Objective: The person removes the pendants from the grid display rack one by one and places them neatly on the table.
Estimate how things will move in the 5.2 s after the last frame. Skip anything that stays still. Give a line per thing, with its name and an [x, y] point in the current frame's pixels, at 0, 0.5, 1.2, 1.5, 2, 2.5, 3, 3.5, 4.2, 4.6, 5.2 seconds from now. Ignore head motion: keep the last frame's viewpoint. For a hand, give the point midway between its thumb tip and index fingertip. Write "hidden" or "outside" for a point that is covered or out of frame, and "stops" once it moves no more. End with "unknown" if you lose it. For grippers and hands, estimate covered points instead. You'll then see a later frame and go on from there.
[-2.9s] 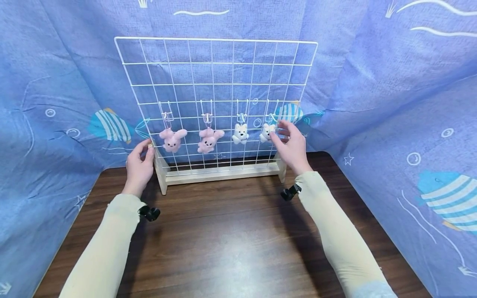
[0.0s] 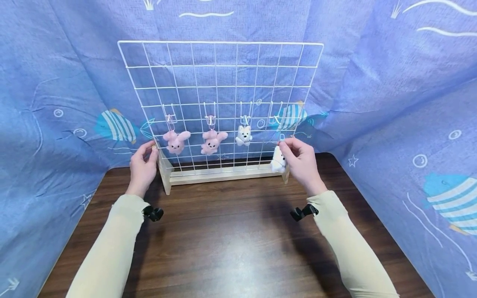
white plush bear pendant: [279, 160] [274, 182] [275, 198] stops
right hand: [280, 146] [272, 169] [271, 187] [271, 188] [271, 188] [268, 177] [255, 149] [250, 134] [244, 134] [242, 131] [241, 130]

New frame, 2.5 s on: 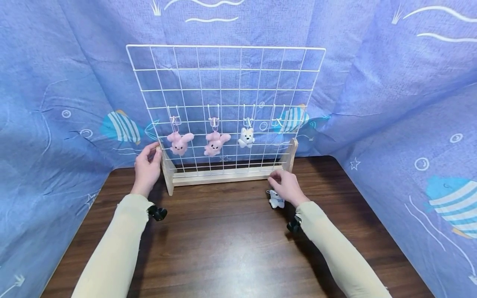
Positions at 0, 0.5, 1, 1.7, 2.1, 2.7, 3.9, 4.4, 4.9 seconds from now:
white plush bear pendant: [247, 137] [247, 137] [247, 137] [242, 138] [242, 138] [241, 142] [246, 149] stops
right hand: [270, 178] [257, 150] [252, 136] [247, 136] [245, 133] [244, 132] [247, 135] stops

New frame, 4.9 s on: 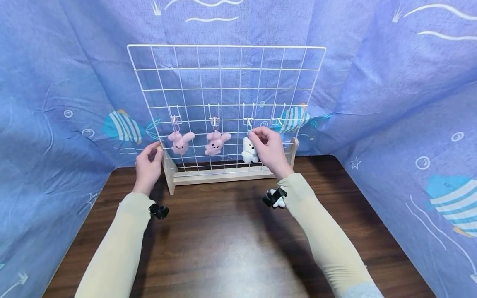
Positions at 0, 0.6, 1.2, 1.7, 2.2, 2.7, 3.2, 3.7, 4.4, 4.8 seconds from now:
white plush bear pendant: [249, 151] [248, 166] [248, 189] [248, 201] stops
right hand: [249, 134] [246, 151] [246, 177] [246, 191] [246, 193] [247, 192] [239, 172] [230, 146] [222, 139] [217, 137]

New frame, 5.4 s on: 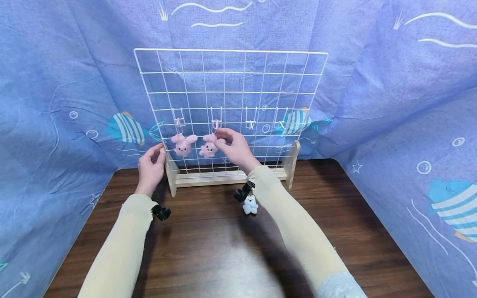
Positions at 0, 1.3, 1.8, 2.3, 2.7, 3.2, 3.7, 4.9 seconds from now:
pink plush bunny pendant: [209, 147] [214, 157] [214, 161] [215, 163] [213, 163] [213, 175] [216, 189] [220, 207]
right hand: [213, 135] [211, 140] [212, 142] [211, 143] [209, 143] [208, 156] [212, 172] [215, 194]

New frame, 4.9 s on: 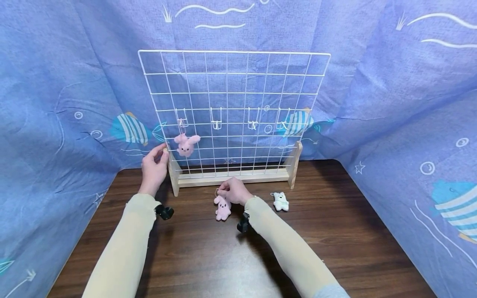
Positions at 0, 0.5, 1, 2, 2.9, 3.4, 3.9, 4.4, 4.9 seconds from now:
pink plush bunny pendant: [186, 146] [186, 146] [186, 146] [186, 146] [183, 147] [181, 147] [184, 156] [183, 159] [179, 161]
right hand: [217, 194] [217, 194] [217, 188] [194, 144] [182, 135] [178, 135] [179, 139] [177, 140] [173, 142]

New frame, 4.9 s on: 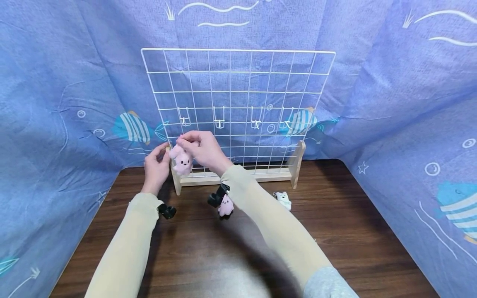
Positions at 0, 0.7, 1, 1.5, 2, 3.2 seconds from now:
pink plush bunny pendant: [182, 161] [189, 182] [192, 194] [192, 208] stops
right hand: [175, 141] [183, 165] [187, 178] [187, 193] [188, 197] [193, 196]

